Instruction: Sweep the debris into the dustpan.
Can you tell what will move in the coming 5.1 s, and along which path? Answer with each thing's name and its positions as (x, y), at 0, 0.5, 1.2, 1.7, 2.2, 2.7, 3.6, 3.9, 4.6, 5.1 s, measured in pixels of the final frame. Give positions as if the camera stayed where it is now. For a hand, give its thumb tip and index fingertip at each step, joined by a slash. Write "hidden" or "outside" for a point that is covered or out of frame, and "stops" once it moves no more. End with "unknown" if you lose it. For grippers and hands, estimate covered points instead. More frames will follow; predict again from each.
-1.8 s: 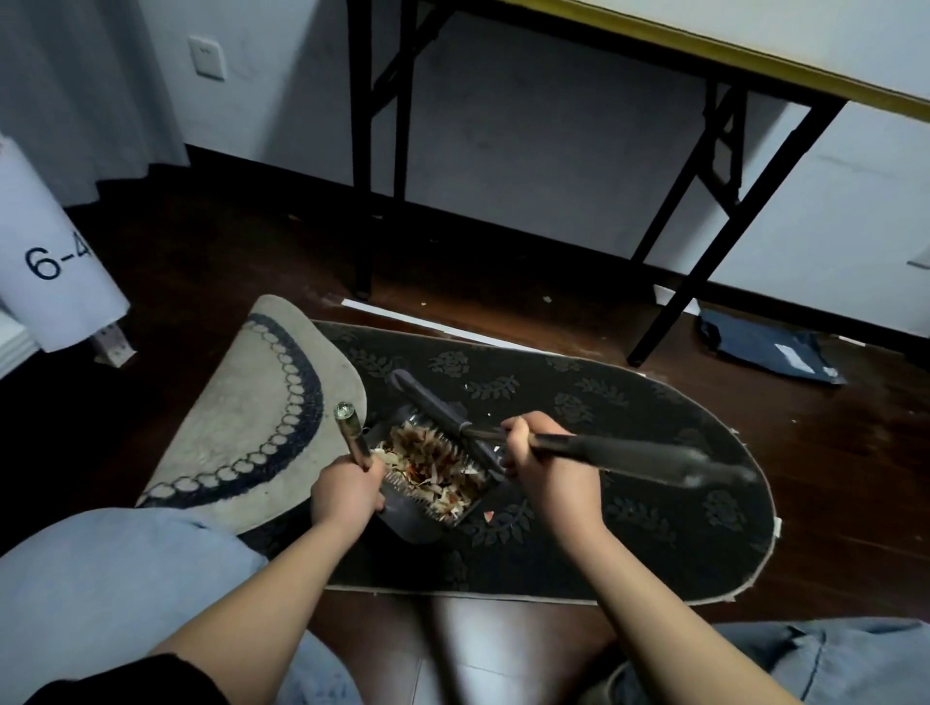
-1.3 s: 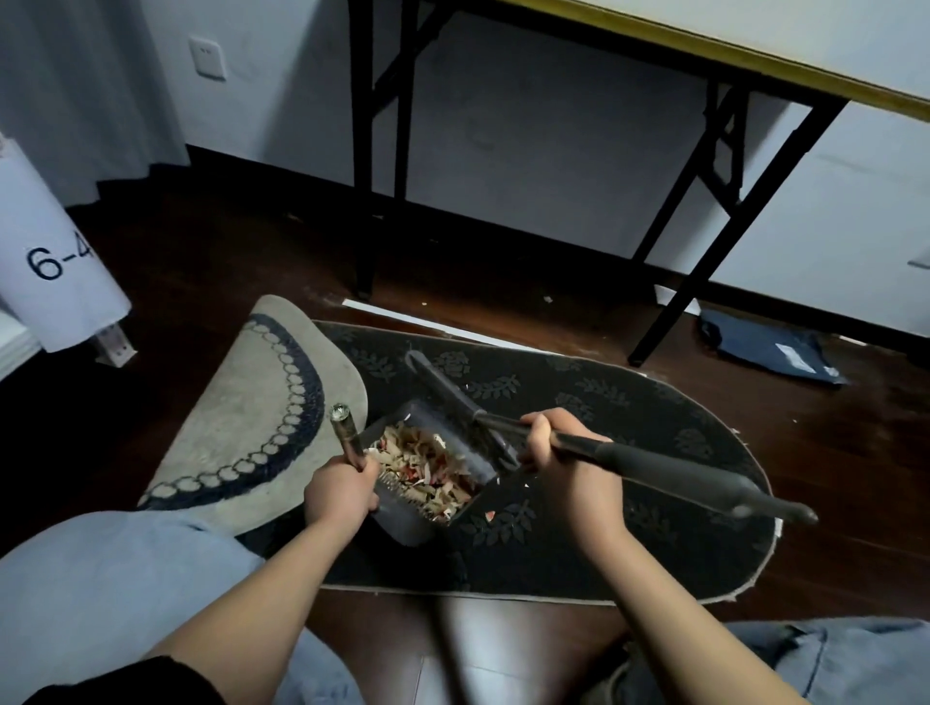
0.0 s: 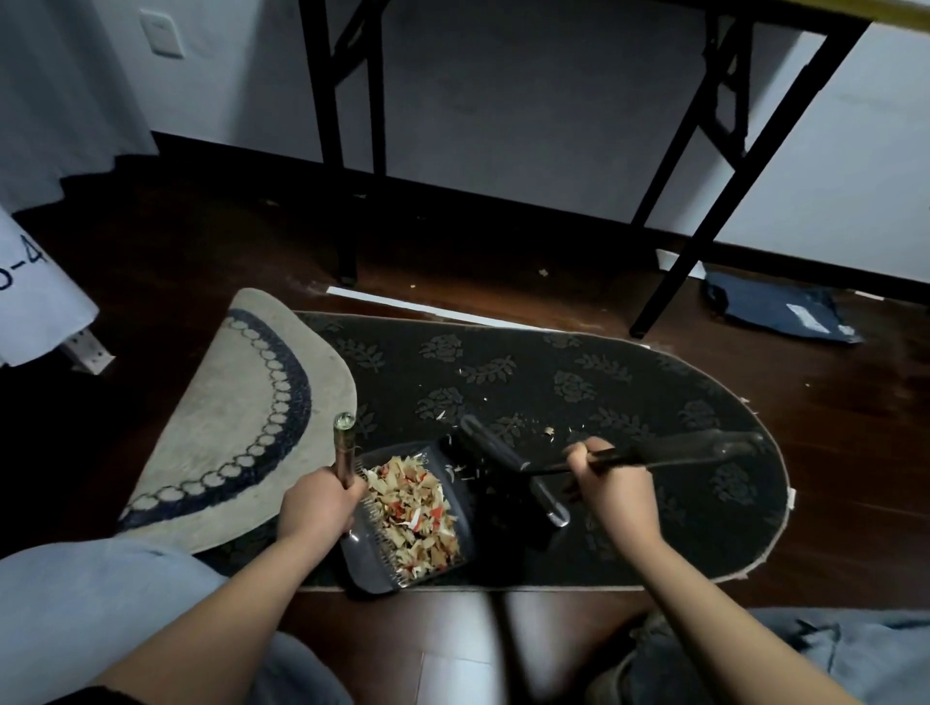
grey dustpan with metal handle: (395, 515) (394, 514) (394, 515) (392, 516) (393, 516) (392, 516) (402, 490) (404, 493) (401, 487) (382, 464)
dark broom: (561, 467) (541, 478) (542, 475) (528, 482) (520, 480) (531, 472) (540, 466) (565, 434) (556, 417) (507, 427)
left hand: (356, 472)/(350, 504) (358, 475)/(347, 506) (357, 475)/(346, 508) (357, 475)/(343, 504) (355, 475)/(346, 505) (356, 475)/(348, 508) (367, 459)/(360, 489) (365, 459)/(358, 490) (360, 457)/(356, 489) (335, 436)/(331, 463)
right hand: (574, 447)/(572, 468) (546, 461)/(548, 485) (553, 456)/(548, 474) (536, 466)/(539, 490) (521, 465)/(527, 487) (535, 458)/(542, 478) (544, 445)/(544, 465) (575, 418)/(572, 439) (565, 401)/(558, 418) (511, 407)/(515, 432)

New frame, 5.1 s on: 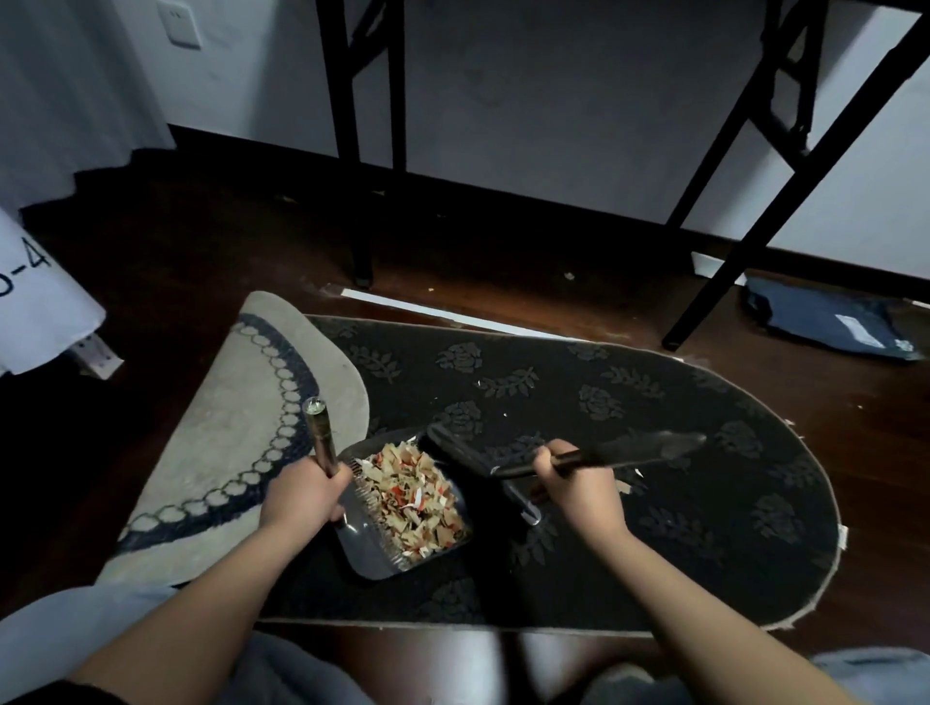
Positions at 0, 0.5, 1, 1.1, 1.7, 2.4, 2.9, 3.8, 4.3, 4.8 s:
grey dustpan with metal handle: (391, 500) (388, 500) (387, 506) (389, 506) (390, 507) (393, 510) (392, 507) (383, 468) stops
dark broom: (532, 468) (540, 439) (555, 441) (567, 443) (577, 460) (562, 459) (556, 451) (551, 375) (537, 400) (508, 396)
left hand: (340, 467)/(335, 498) (340, 466)/(337, 497) (339, 476)/(333, 499) (340, 477)/(336, 504) (343, 481)/(338, 511) (346, 479)/(340, 505) (347, 477)/(340, 501) (328, 441)/(327, 477) stops
right hand: (537, 446)/(541, 473) (546, 418)/(548, 442) (572, 418)/(564, 440) (577, 425)/(572, 450) (589, 443)/(583, 464) (569, 442)/(567, 461) (570, 430)/(563, 451) (558, 350)/(554, 379) (552, 382)/(541, 393) (509, 387)/(509, 401)

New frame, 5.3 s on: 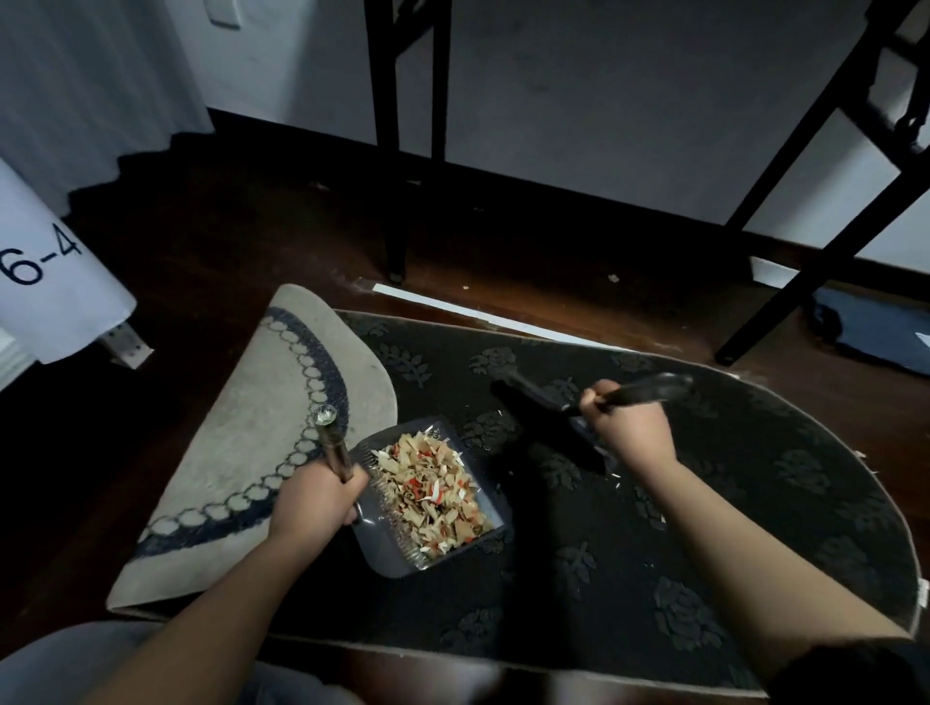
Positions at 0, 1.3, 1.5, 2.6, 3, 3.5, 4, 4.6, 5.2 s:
grey dustpan with metal handle: (411, 494) (411, 495) (409, 495) (403, 528) stops
dark broom: (584, 407) (565, 438) (545, 468) (578, 471) (574, 480) (550, 496) (549, 489) (596, 467) (607, 471)
left hand: (357, 466)/(350, 503) (357, 467)/(349, 498) (356, 468)/(348, 502) (351, 498)/(343, 530) stops
right hand: (587, 391)/(590, 412) (566, 428)/(571, 445) (549, 455)/(543, 468) (583, 451)/(583, 480) (588, 462)/(575, 475) (560, 476)/(550, 496) (551, 469)/(553, 494) (603, 442)/(599, 471) (626, 444)/(611, 465)

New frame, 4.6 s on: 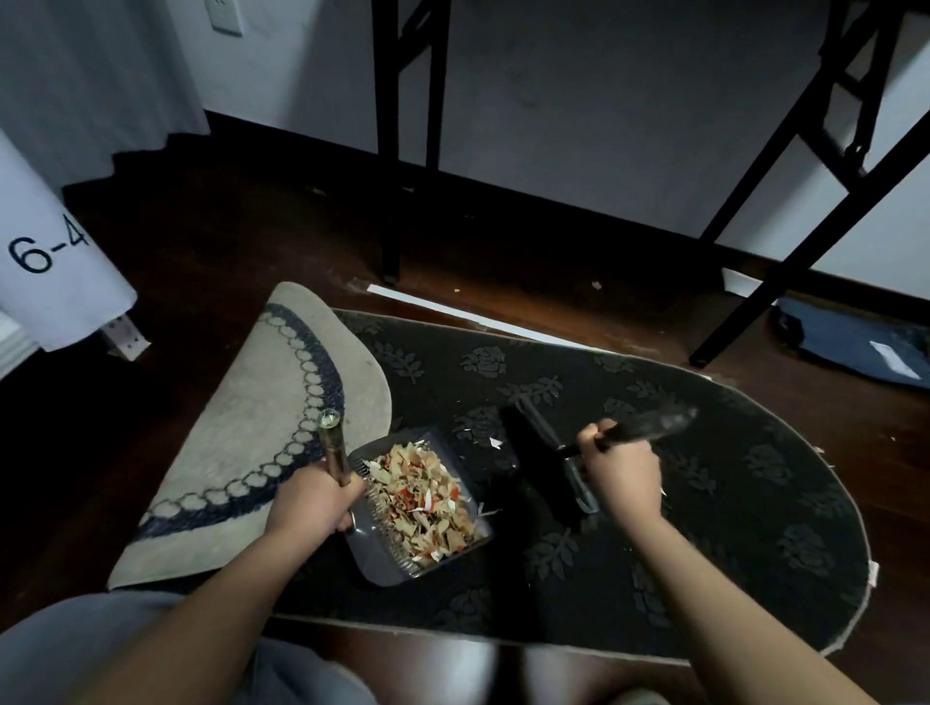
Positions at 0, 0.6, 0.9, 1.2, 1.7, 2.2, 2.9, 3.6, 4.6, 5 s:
grey dustpan with metal handle: (405, 503) (405, 503) (404, 503) (403, 504) (403, 504) (406, 501) (419, 488) (446, 487) (438, 490) (439, 491)
dark broom: (581, 446) (592, 447) (537, 467) (553, 477) (559, 467) (599, 448) (551, 450) (586, 451) (568, 475) (608, 472)
left hand: (358, 475)/(349, 504) (357, 474)/(350, 504) (357, 475)/(352, 503) (359, 476)/(353, 502) (358, 475)/(351, 503) (357, 471)/(351, 503) (382, 461)/(374, 490) (408, 456)/(398, 475) (399, 461)/(389, 484) (400, 460)/(389, 484)
right hand: (588, 424)/(584, 450) (608, 423)/(595, 442) (543, 458)/(543, 483) (573, 458)/(557, 467) (567, 450)/(565, 472) (618, 429)/(601, 442) (562, 433)/(553, 448) (593, 438)/(588, 455) (571, 471)/(565, 487) (629, 458)/(611, 469)

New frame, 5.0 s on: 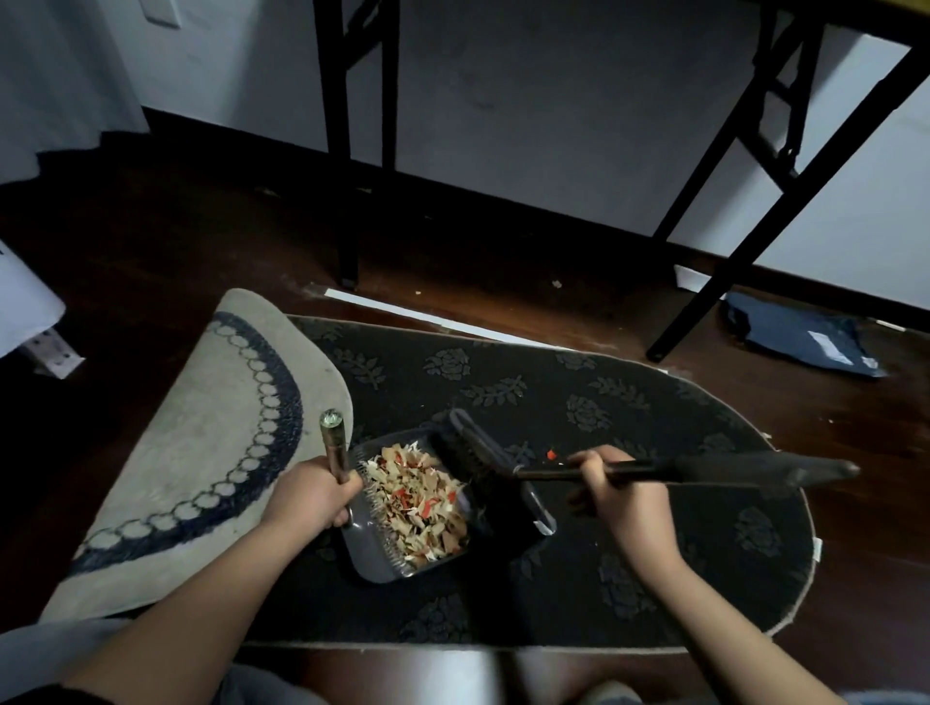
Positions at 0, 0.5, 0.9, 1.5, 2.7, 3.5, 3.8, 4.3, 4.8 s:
grey dustpan with metal handle: (400, 501) (399, 501) (395, 517) (404, 515) (445, 500) (444, 503) (441, 511) (458, 501) (459, 501)
dark broom: (567, 472) (531, 476) (585, 464) (539, 498) (622, 473) (610, 472) (641, 453) (598, 488) (635, 481)
left hand: (358, 472)/(347, 497) (357, 471)/(344, 491) (348, 483)/(338, 506) (362, 486)/(351, 509) (413, 470)/(403, 487) (410, 468)/(402, 494) (406, 470)/(396, 495) (428, 465)/(416, 494) (429, 467)/(418, 493)
right hand: (586, 458)/(569, 469) (533, 462)/(528, 480) (607, 447)/(588, 460) (545, 479)/(542, 501) (634, 460)/(623, 477) (623, 452)/(603, 465) (667, 432)/(643, 445) (611, 467)/(602, 493) (655, 465)/(635, 478)

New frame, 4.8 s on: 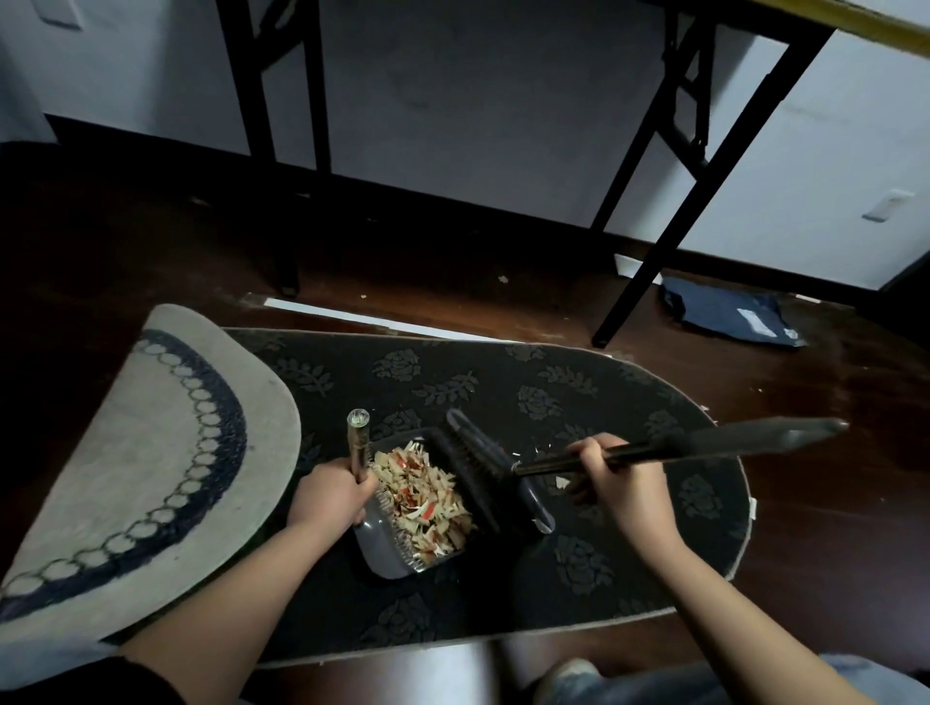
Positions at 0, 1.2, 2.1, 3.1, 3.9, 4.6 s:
grey dustpan with metal handle: (404, 500) (457, 469) (457, 470) (480, 473) (484, 484) (483, 489)
dark broom: (567, 462) (596, 465) (606, 457) (658, 458) (674, 477) (672, 474)
left hand: (371, 469)/(362, 497) (426, 439)/(418, 448) (426, 439)/(417, 448) (447, 446)/(437, 454) (449, 449)/(442, 455) (448, 455)/(439, 463)
right hand: (584, 445)/(566, 459) (607, 449)/(603, 472) (624, 438)/(609, 459) (675, 441)/(661, 458) (691, 464)/(675, 478) (685, 457)/(672, 477)

